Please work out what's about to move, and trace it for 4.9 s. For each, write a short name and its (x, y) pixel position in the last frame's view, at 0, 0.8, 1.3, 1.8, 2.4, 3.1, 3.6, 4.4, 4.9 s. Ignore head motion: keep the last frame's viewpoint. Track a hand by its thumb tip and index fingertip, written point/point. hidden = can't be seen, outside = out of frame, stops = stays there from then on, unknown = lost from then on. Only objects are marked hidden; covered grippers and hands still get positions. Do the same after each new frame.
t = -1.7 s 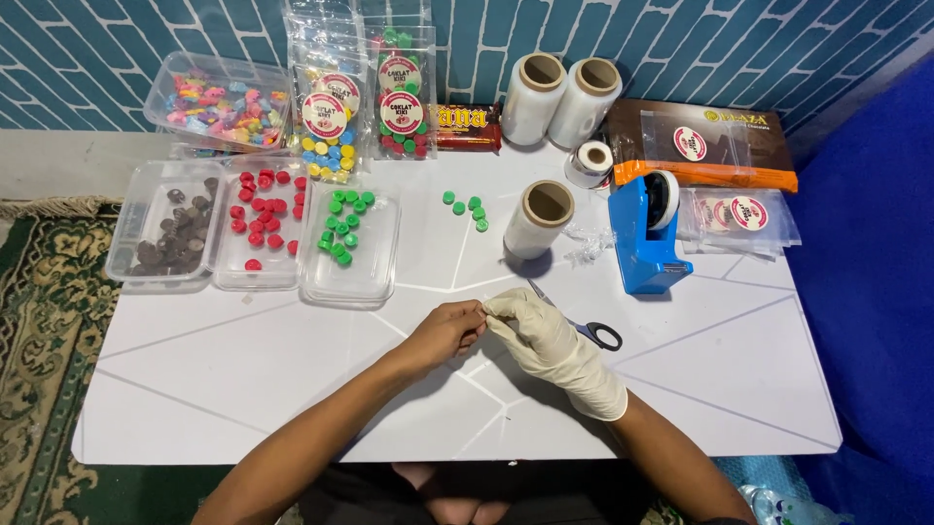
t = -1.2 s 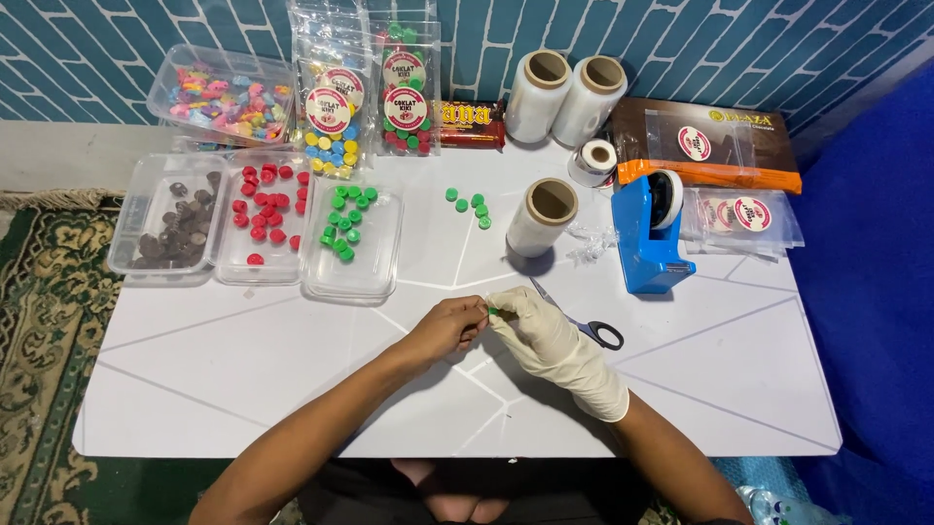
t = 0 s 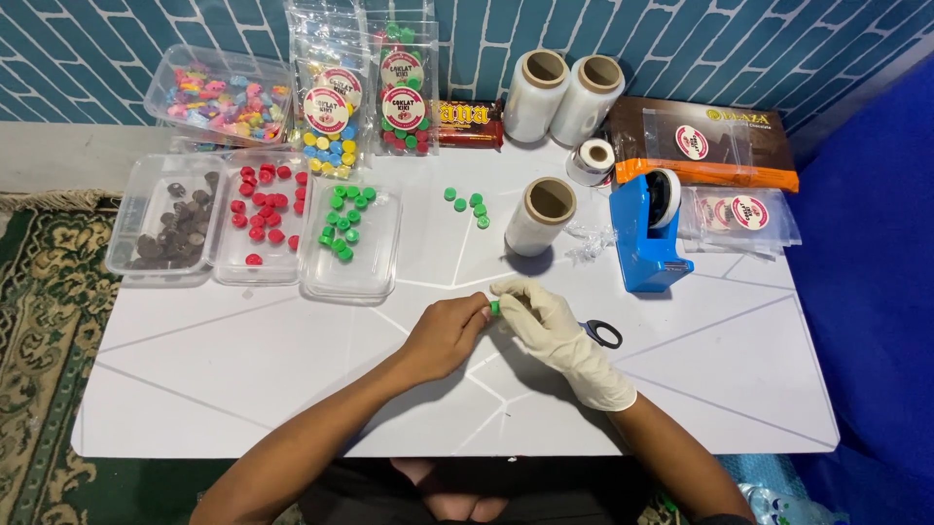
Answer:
dark-handled scissors: (590, 327) (590, 327) (590, 327) (590, 327) (590, 327) (590, 327) (590, 327) (590, 327) (568, 329)
right hand: (499, 306)/(493, 291) (485, 317)/(485, 303) (488, 309)/(488, 300) (496, 306)/(493, 305) (501, 301)/(492, 304) (498, 310)/(493, 307) (501, 312)/(496, 311) (514, 296)/(510, 279) (565, 355)/(574, 330)

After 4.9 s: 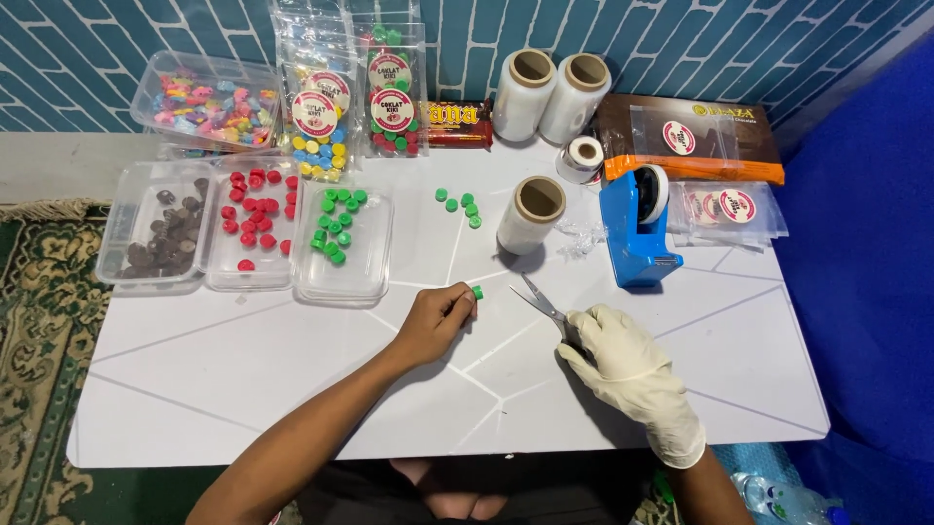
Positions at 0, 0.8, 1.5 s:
small round green candy: (477, 292) (458, 266) (431, 250)
dark-handled scissors: (562, 322) (549, 311) (498, 297)
left hand: (469, 293)/(471, 317) (449, 270)/(462, 290) (426, 255)/(433, 277)
right hand: (563, 347)/(571, 321) (572, 332)/(563, 301) (495, 331)/(497, 281)

